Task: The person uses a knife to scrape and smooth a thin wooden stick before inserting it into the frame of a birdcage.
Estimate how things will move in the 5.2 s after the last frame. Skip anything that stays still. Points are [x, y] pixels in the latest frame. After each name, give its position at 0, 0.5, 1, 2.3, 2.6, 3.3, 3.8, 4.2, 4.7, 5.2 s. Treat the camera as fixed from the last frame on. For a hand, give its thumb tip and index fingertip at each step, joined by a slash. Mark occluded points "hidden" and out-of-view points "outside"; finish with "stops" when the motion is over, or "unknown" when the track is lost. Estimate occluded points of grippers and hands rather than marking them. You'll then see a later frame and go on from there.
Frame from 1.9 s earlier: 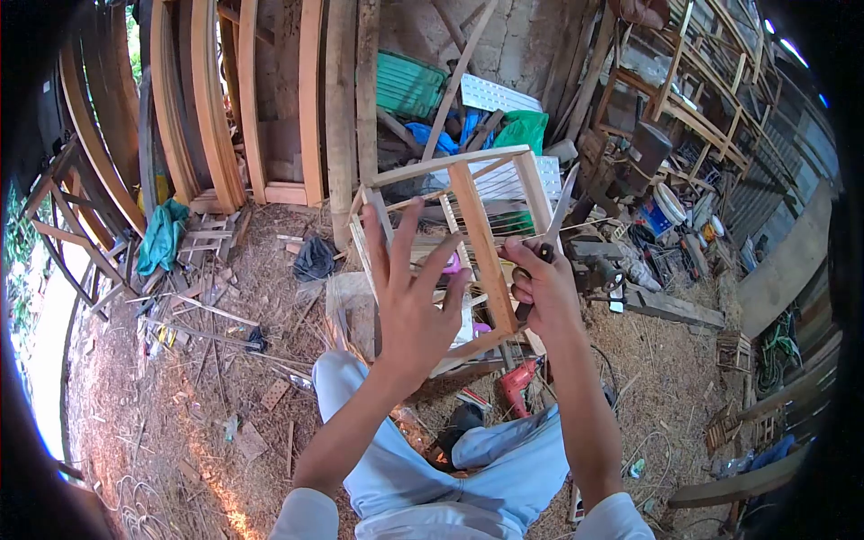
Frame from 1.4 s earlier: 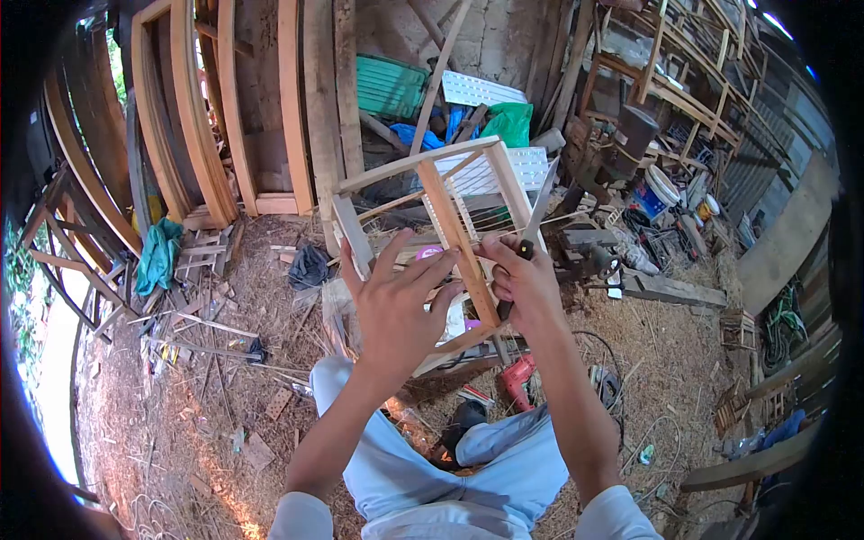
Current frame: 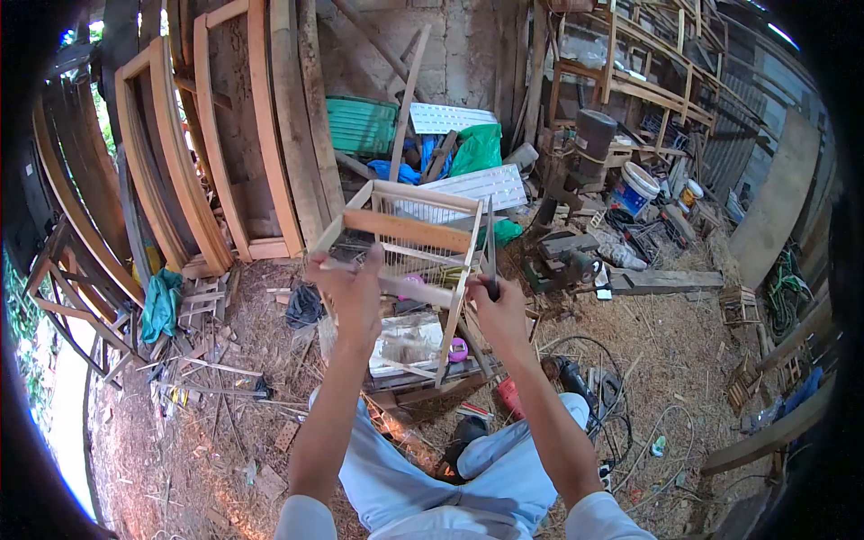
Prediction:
wooden birdcage frame: [402, 267] [380, 277] [380, 245] [443, 241] stops
black-handled knife: [491, 263] [468, 234] [478, 183] [556, 260] [522, 331] [501, 360] [480, 367] [490, 389] [555, 390] [528, 384]
thin wooden stick: hidden hidden hidden hidden hidden [477, 323] [489, 365] [503, 384] [485, 376] [492, 397]
left hand: [374, 243]/[330, 243] [317, 272]/[272, 262] [299, 228]/[293, 241] [390, 266]/[352, 246] [479, 321]/[477, 307] [461, 318]/[466, 317] [465, 380]/[465, 373] [474, 405]/[477, 400] [453, 391]/[455, 388] [463, 414]/[468, 408]
right hand: [476, 277]/[470, 273] [441, 253]/[441, 257] [456, 193]/[454, 201] [528, 266]/[523, 258] [486, 340]/[481, 332] [519, 346]/[505, 339] [483, 372]/[468, 361] [498, 391]/[485, 390] [554, 363]/[544, 356] [528, 374]/[512, 386]

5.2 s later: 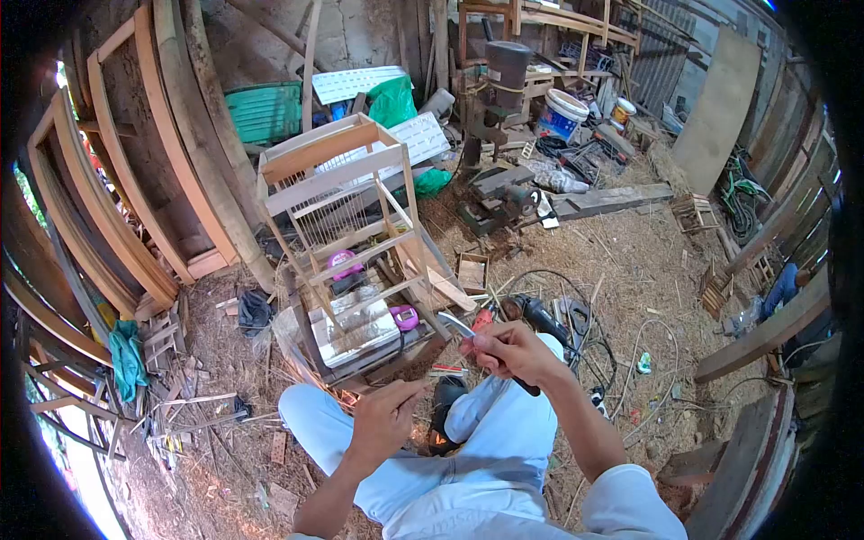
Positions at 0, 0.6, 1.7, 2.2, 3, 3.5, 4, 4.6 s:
black-handled knife: [481, 346] [459, 375] [469, 363] [495, 359] [540, 349] [493, 362] stops
thin wooden stick: [445, 367] [440, 380] [447, 372] [465, 379] [437, 377] [454, 379] [453, 371] [458, 385]
left hand: [420, 392]/[424, 384] [427, 394]/[428, 387] [435, 382]/[435, 374] [438, 400]/[440, 393] [407, 398]/[411, 391] [427, 401]/[432, 391] [436, 383]/[437, 375] [425, 408]/[434, 398]
right hand: [478, 334]/[464, 351] [449, 368]/[434, 373] [459, 352]/[444, 356] [492, 347]/[486, 352] [524, 314]/[514, 321] [488, 349]/[479, 358] [481, 341]/[465, 343] [487, 354]/[477, 365]

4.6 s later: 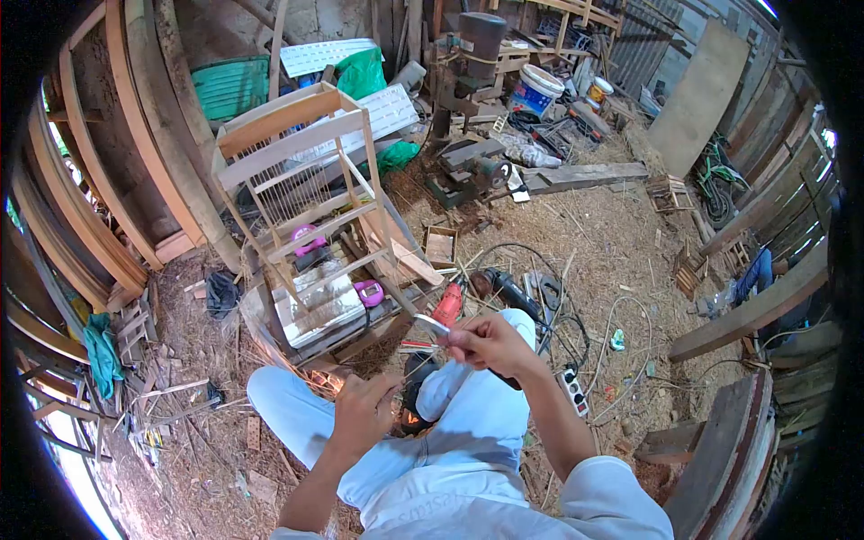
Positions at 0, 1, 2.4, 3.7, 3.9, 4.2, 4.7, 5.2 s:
black-handled knife: [459, 340] [446, 335] [487, 312] [433, 363] [445, 346] [489, 333] [456, 347] [429, 369]
thin wooden stick: [424, 364] [405, 348] [415, 344] [403, 369] [420, 365] [400, 371] [417, 364] [412, 377]
left hand: [391, 389]/[399, 379] [378, 376]/[378, 367] [356, 380]/[370, 374] [387, 371]/[392, 371] [397, 382]/[401, 384] [373, 378]/[382, 381] [392, 394]/[390, 386] [400, 392]/[398, 385]
right hand: [454, 332]/[443, 343] [440, 315]/[423, 308] [479, 293]/[471, 301] [426, 353]/[410, 360] [438, 335]/[425, 344] [468, 324]/[456, 304] [446, 326]/[435, 333] [421, 363]/[411, 372]

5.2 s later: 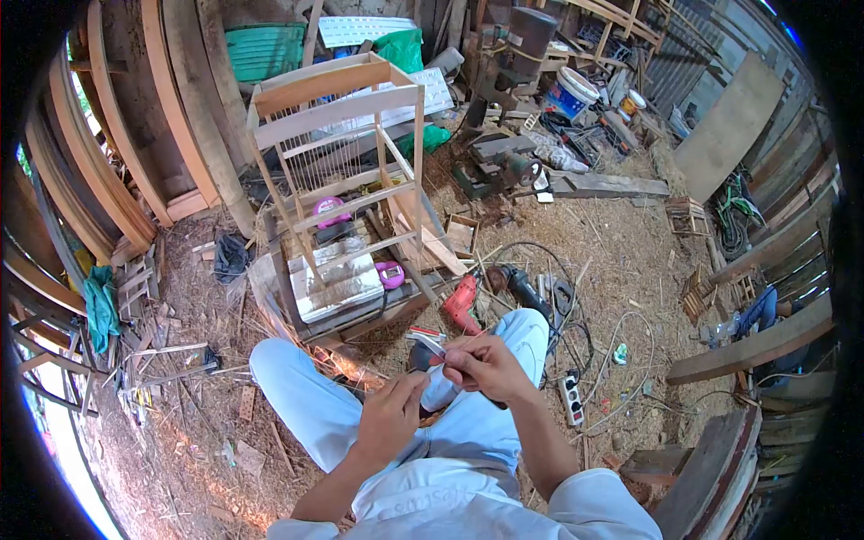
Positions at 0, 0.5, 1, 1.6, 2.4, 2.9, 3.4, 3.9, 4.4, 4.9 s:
black-handled knife: [454, 362] [485, 345] [449, 361] [431, 365] [477, 339] [499, 333] [440, 355] [480, 339] [449, 349] [469, 332]
thin wooden stick: [435, 369] [454, 369] [416, 355] [421, 370] [427, 359] [433, 362] [418, 364] [415, 319] [385, 323] [392, 346]
left hand: [421, 383]/[420, 375] [425, 399]/[428, 389] [402, 363]/[404, 363] [409, 382]/[413, 376] [391, 389]/[394, 387] [387, 395]/[393, 393] [404, 371]/[407, 382] [393, 359]/[400, 363] [401, 336]/[402, 330] [352, 342]/[353, 328]
right hand: [447, 355]/[434, 362] [484, 338]/[476, 348] [445, 341]/[430, 329] [427, 361]/[422, 370] [468, 306]/[460, 319] [487, 301]/[481, 314] [432, 344]/[420, 356] [468, 326]/[458, 322] [417, 350]/[419, 341] [442, 340]/[441, 337]

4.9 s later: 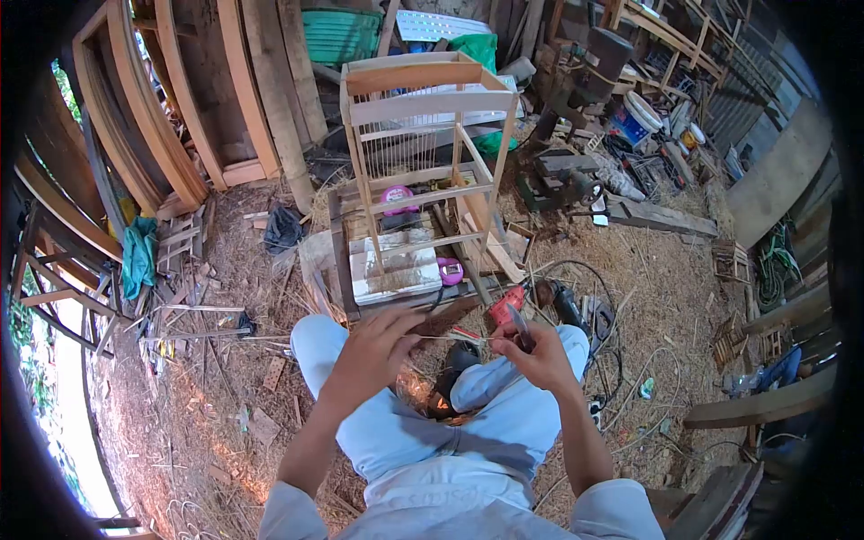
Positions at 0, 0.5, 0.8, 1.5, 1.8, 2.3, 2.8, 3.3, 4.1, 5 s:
black-handled knife: [525, 337] [528, 361] [496, 356] [527, 350] [483, 353] [587, 329] [492, 348] [545, 344] [500, 350] [507, 343]
thin wooden stick: [452, 339] [472, 328] [467, 354] [470, 327] [469, 357] [438, 330] [469, 354] [461, 331] [467, 360] [459, 352]
left hand: [416, 329]/[419, 315] [441, 350]/[441, 346] [449, 363]/[451, 357] [433, 350]/[435, 344] [458, 366]/[456, 360] [401, 364]/[403, 355] [453, 361]/[456, 355] [426, 354]/[426, 349] [438, 371]/[442, 364] [417, 367]/[420, 362]
right hand: [499, 341]/[497, 338] [526, 327]/[508, 315] [493, 332]/[472, 341] [523, 327]/[507, 322] [480, 345]/[473, 360] [585, 298]/[570, 298] [484, 339]/[469, 350] [540, 311]/[526, 305] [494, 340]/[475, 346] [502, 323]/[484, 328]

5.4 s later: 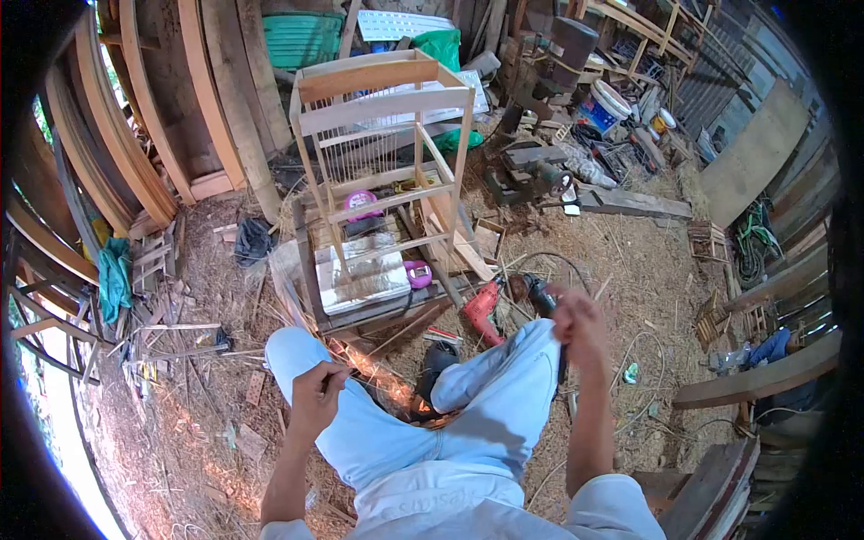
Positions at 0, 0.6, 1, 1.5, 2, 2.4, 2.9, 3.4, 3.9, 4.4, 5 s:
black-handled knife: [564, 331] [492, 332] [585, 304] [476, 344] [537, 333] [475, 364] [494, 354] [467, 353] [477, 348] [544, 327] [469, 344]
thin wooden stick: [386, 343] [432, 343] [400, 345] [440, 355] [440, 354] [456, 374] [471, 382] [443, 364] [447, 353] [426, 342] [384, 308]
left hand: [342, 375]/[345, 372] [376, 375]/[383, 367] [344, 366]/[348, 363] [406, 375]/[408, 368] [411, 379]/[411, 376] [440, 386]/[440, 380] [443, 398]/[445, 394] [424, 372]/[427, 369] [423, 366]/[428, 365] [391, 370]/[389, 367] [384, 304]/[385, 304]
right hand: [565, 290]/[550, 287] [487, 309]/[468, 315] [587, 274]/[577, 268] [471, 329]/[450, 334] [536, 299]/[518, 304] [474, 358]/[452, 369] [501, 338]/[489, 348] [460, 342]/[437, 341] [470, 332]/[448, 336] [542, 280]/[525, 293] [449, 356]/[446, 354]

